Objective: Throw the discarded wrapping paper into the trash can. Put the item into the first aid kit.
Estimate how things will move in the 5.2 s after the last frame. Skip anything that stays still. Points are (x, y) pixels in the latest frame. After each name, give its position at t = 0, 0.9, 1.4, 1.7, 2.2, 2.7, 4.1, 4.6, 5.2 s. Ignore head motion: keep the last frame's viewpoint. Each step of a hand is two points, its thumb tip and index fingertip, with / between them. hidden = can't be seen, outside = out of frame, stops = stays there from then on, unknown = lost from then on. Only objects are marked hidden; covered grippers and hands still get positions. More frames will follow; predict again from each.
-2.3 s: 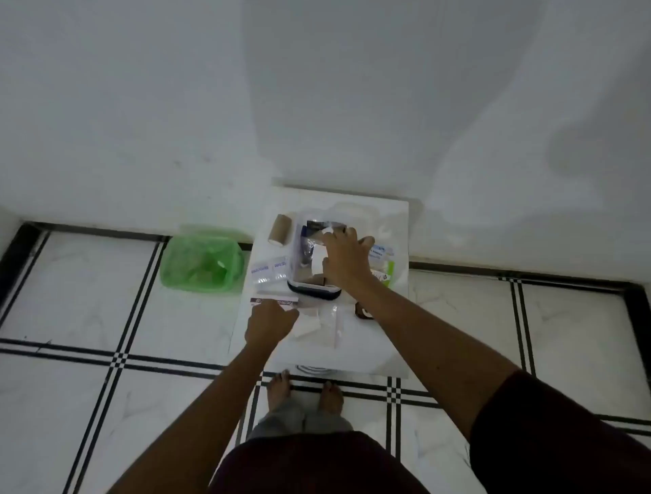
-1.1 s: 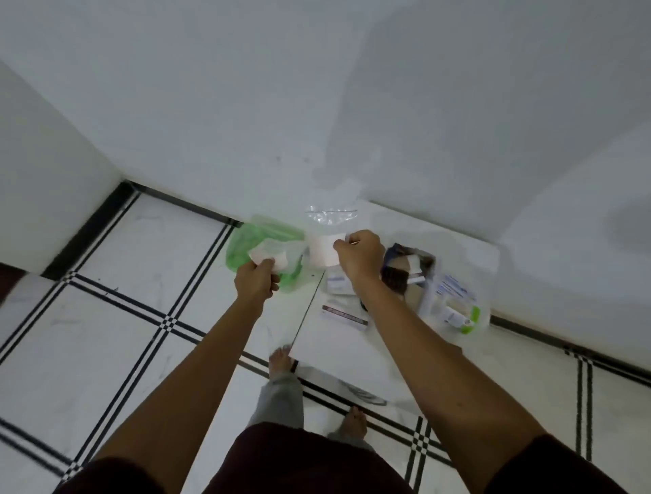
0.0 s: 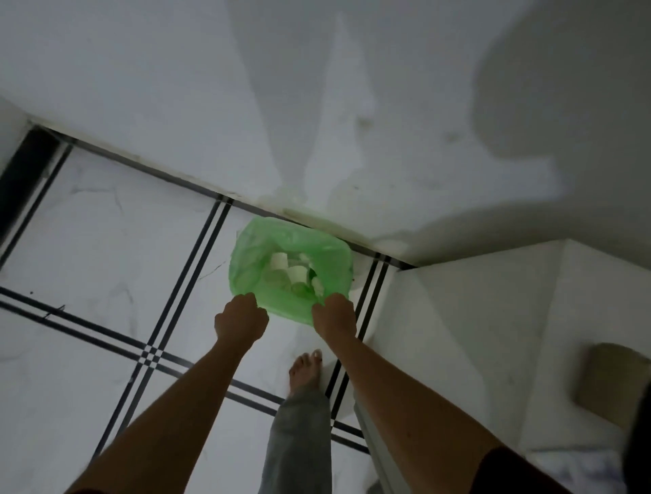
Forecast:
tan bandage roll: (613, 384) (613, 384) (613, 384) (625, 387) (646, 382) outside outside stops
silver blister pack: (575, 471) (575, 471) (575, 471) (575, 471) (575, 471) (575, 471) (587, 477) (589, 493) outside
left hand: (257, 310)/(253, 310) outside outside outside outside outside outside/(591, 461) outside outside

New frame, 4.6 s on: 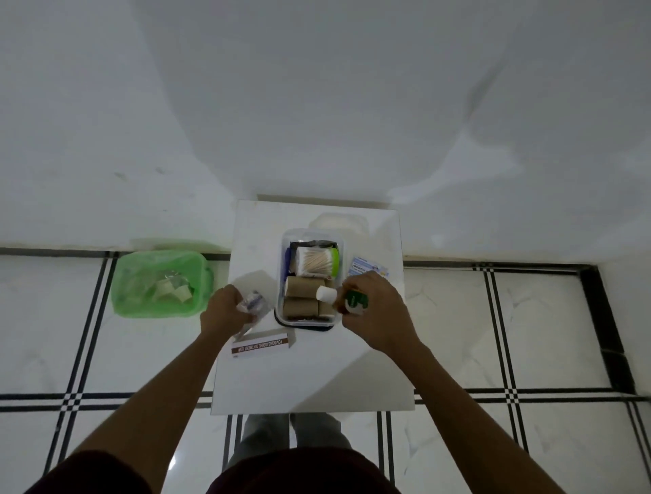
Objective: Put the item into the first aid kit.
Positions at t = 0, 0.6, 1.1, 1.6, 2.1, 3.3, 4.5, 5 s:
silver blister pack: (251, 304) (267, 268) hidden hidden hidden hidden hidden hidden
brown bottle with green label: (348, 299) (311, 302) (312, 307) (310, 309) (310, 309) (310, 309) hidden hidden
blue and white adhesive bandage strips: (368, 268) (368, 268) (368, 268) (362, 270) (358, 272) (306, 295) (298, 285) (298, 285)
white and red ointment box: (260, 344) (260, 344) (260, 344) (260, 344) (260, 344) (260, 315) (328, 306) (316, 311)
left hand: (257, 318)/(241, 307) (279, 260)/(275, 263) (290, 262)/(287, 267) (286, 269)/(283, 253) (279, 264)/(274, 246) (259, 324)/(256, 303) (317, 313)/(319, 288) (297, 283)/(292, 262)
right hand: (340, 316)/(342, 296) (320, 312)/(313, 296) (324, 310)/(319, 301) (362, 277)/(368, 263) (358, 278)/(365, 265) (320, 296)/(316, 293) (338, 286)/(347, 274) (331, 310)/(344, 290)

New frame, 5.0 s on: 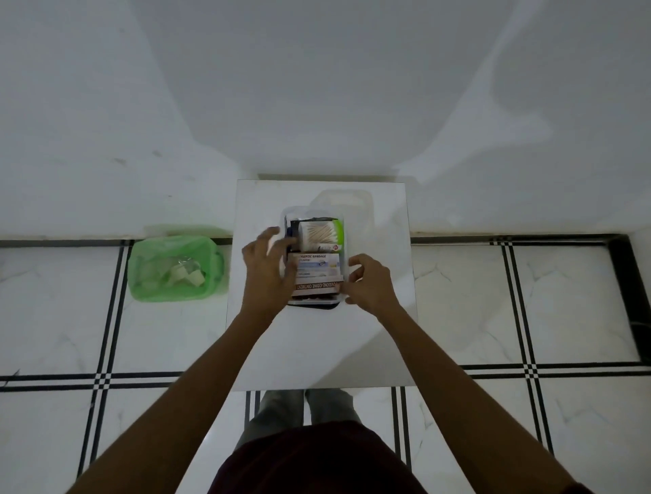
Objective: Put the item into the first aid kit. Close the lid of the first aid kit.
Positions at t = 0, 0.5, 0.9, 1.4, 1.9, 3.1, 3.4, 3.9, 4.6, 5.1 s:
clear plastic first aid box: (314, 257) (295, 255) (283, 254) (299, 259) hidden hidden hidden hidden hidden hidden
black lid with first aid label: (318, 307) (332, 267) (332, 252) (337, 252) (313, 261) (310, 252) (310, 252) (309, 248) (311, 246) (310, 253)
left hand: (297, 260)/(291, 239) (260, 271)/(266, 270) (248, 269)/(256, 272) (285, 276)/(284, 268) (286, 259)/(277, 254) (277, 262)/(280, 275) (269, 231)/(279, 252) (285, 232)/(273, 214) (310, 233)/(287, 211) (302, 249)/(286, 222)
right hand: (334, 287)/(347, 266) (337, 276)/(350, 289) (348, 265)/(355, 269) (299, 262)/(308, 246) (343, 263)/(350, 255) (344, 252)/(342, 266) (348, 232)/(345, 247) (336, 231)/(349, 217) (310, 231)/(332, 213) (321, 249)/(335, 227)

